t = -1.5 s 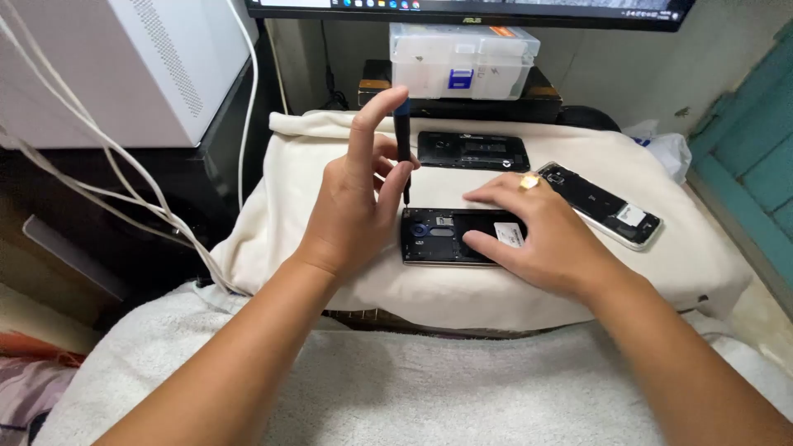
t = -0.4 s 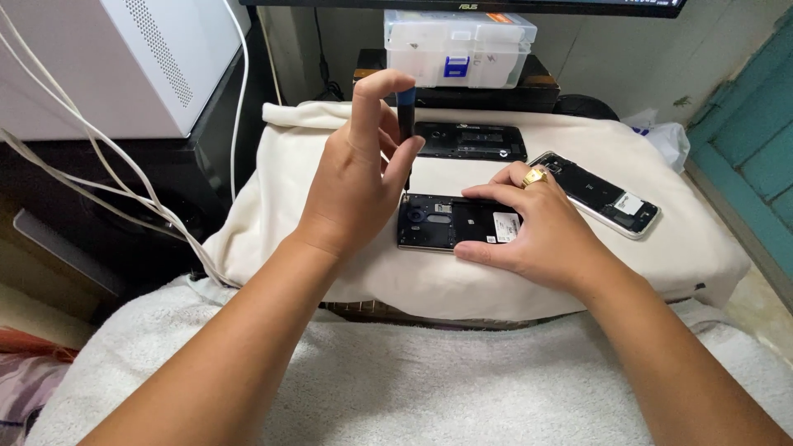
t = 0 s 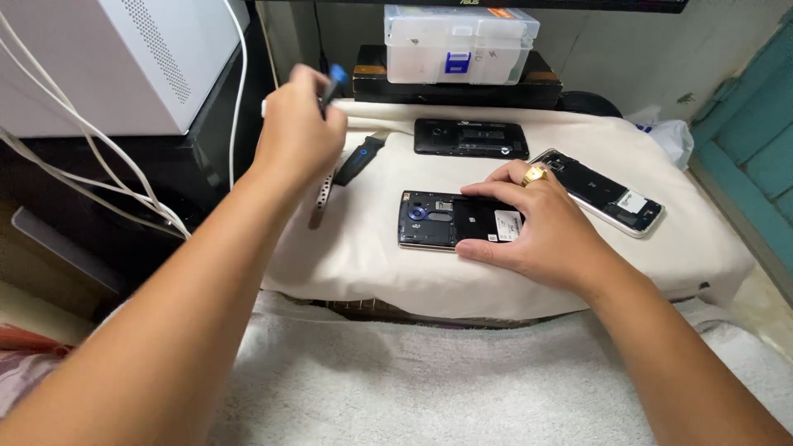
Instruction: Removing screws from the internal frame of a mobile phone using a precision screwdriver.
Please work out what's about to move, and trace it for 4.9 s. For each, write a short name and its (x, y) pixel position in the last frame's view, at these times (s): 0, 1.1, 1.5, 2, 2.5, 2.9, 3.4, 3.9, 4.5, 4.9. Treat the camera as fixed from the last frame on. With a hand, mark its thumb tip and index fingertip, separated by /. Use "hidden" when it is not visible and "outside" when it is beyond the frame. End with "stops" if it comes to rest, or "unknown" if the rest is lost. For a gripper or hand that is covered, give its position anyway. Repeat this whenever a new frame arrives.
black precision screwdriver with blue cap: (330, 93) (318, 87) (341, 131) (381, 107) (385, 129) (385, 128) (406, 130) (399, 134) (405, 131) (408, 133)
left hand: (329, 106)/(327, 94) (313, 106)/(307, 107) (362, 114)/(355, 134) (397, 101)/(380, 74) (400, 133)/(375, 69) (401, 134)/(376, 67) (403, 144)/(415, 74) (411, 140)/(392, 90) (405, 132)/(399, 91) (407, 135)/(406, 90)
right hand: (461, 250)/(461, 196) (461, 252)/(461, 195) (461, 255)/(462, 192) (461, 254)/(460, 195) (462, 256)/(460, 197) (463, 254)/(460, 196) (463, 254)/(460, 196) (464, 254)/(461, 196) (473, 217)/(464, 196) (473, 220)/(463, 198)

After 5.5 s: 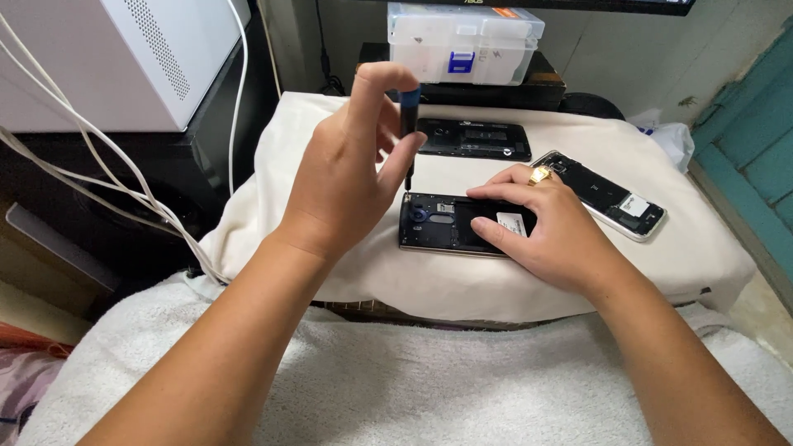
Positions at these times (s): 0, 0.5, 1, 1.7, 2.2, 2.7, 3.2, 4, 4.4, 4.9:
black precision screwdriver with blue cap: (409, 134) (411, 133) (412, 131) (389, 120) (393, 125) (373, 103) (353, 92) (391, 126) (396, 128) (415, 129)
left hand: (413, 139)/(409, 95) (404, 134)/(408, 90) (401, 139)/(409, 85) (402, 141)/(368, 62) (405, 149)/(372, 61) (389, 122)/(365, 76) (362, 99)/(353, 94) (400, 141)/(374, 65) (404, 144)/(381, 66) (413, 151)/(417, 73)
right hand: (475, 221)/(466, 199) (476, 221)/(465, 199) (476, 221)/(465, 201) (476, 222)/(464, 200) (477, 222)/(464, 200) (475, 222)/(464, 199) (467, 261)/(462, 198) stops

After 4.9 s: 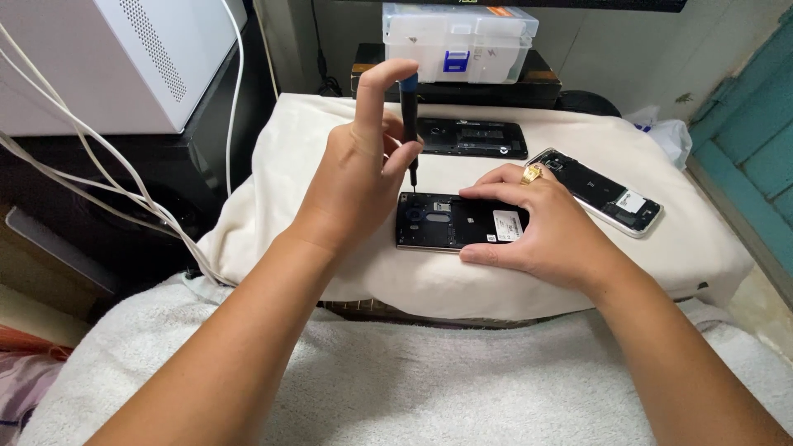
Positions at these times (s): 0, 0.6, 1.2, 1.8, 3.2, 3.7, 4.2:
left hand: (409, 150)/(411, 72) (405, 149)/(399, 77) (405, 160)/(397, 85) (411, 158)/(414, 87) (410, 137)/(417, 90) (409, 136)/(406, 90) (419, 138)/(408, 94)
right hand: (462, 257)/(459, 199) (465, 263)/(460, 203) (467, 266)/(457, 203) (467, 264)/(458, 202) (465, 261)/(460, 201) (471, 239)/(461, 202) (474, 227)/(461, 203)

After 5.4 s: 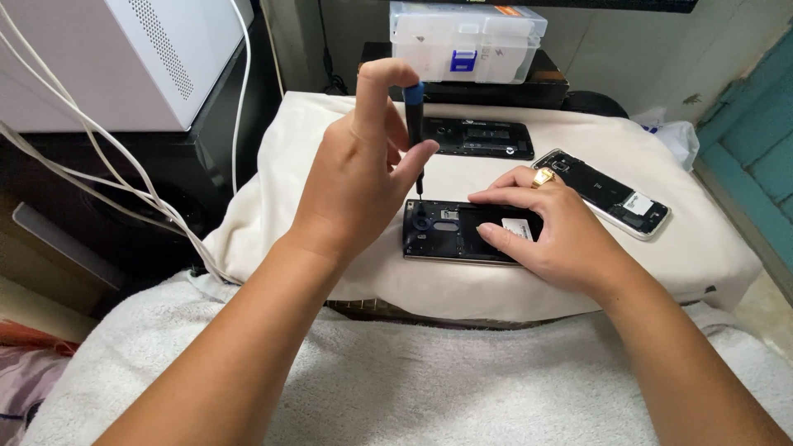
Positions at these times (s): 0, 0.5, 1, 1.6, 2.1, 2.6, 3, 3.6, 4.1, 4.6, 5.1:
black precision screwdriver with blue cap: (416, 135) (395, 118) (407, 130) (346, 102) (356, 105) (433, 138) (437, 137) (447, 137) (471, 139) stops
left hand: (429, 151)/(411, 89) (409, 139)/(369, 50) (418, 142)/(402, 133) (355, 107)/(344, 103) (371, 116)/(347, 91) (438, 160)/(418, 78) (441, 159)/(429, 76) (448, 163)/(446, 76) (458, 161)/(485, 82) (471, 154)/(483, 90) (456, 141)/(479, 90)

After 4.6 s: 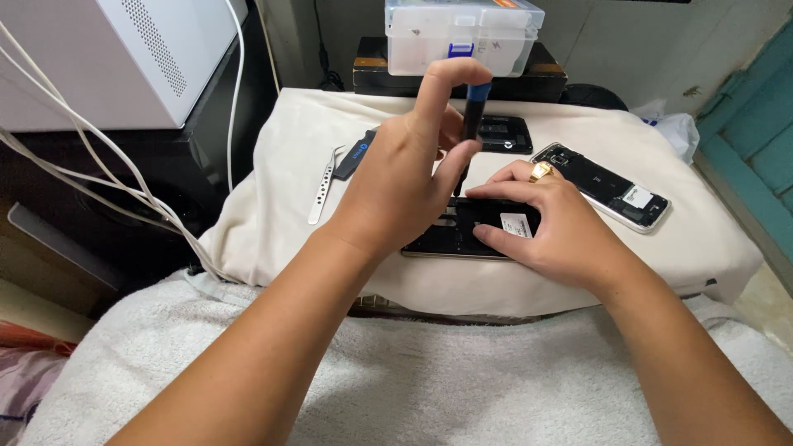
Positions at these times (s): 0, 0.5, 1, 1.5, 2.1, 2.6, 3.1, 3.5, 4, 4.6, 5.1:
black precision screwdriver with blue cap: (470, 134) (469, 132) (467, 131) (465, 134) (466, 127) (458, 130) (464, 133) (442, 123) (411, 120) (442, 130) (461, 130)
left hand: (468, 147)/(480, 82) (453, 135)/(476, 82) (469, 134)/(472, 88) (476, 142)/(473, 90) (469, 136)/(468, 88) (466, 143)/(462, 83) (469, 142)/(473, 88) (445, 145)/(431, 51) (426, 138)/(397, 80) (451, 151)/(433, 62) (449, 155)/(466, 64)

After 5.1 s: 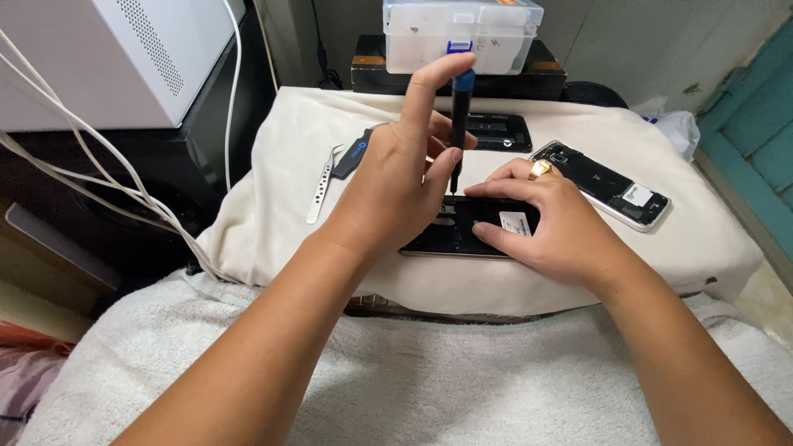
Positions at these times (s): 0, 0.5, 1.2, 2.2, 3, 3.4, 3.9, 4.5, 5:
black precision screwdriver with blue cap: (458, 129) (459, 133) (452, 130) (453, 130) (343, 94) (307, 77) (345, 135) (286, 128) (344, 136)
black pry tool with blue logo: (353, 154) (353, 154) (353, 154) (353, 154) (353, 154) (353, 154) (360, 147) (302, 140) (299, 130)
left hand: (447, 154)/(463, 62) (455, 155)/(468, 69) (447, 151)/(455, 60) (447, 150)/(459, 63) (351, 97)/(340, 93) (315, 78)/(301, 76) (353, 165)/(330, 165) (298, 152)/(269, 158) (367, 147)/(365, 131)

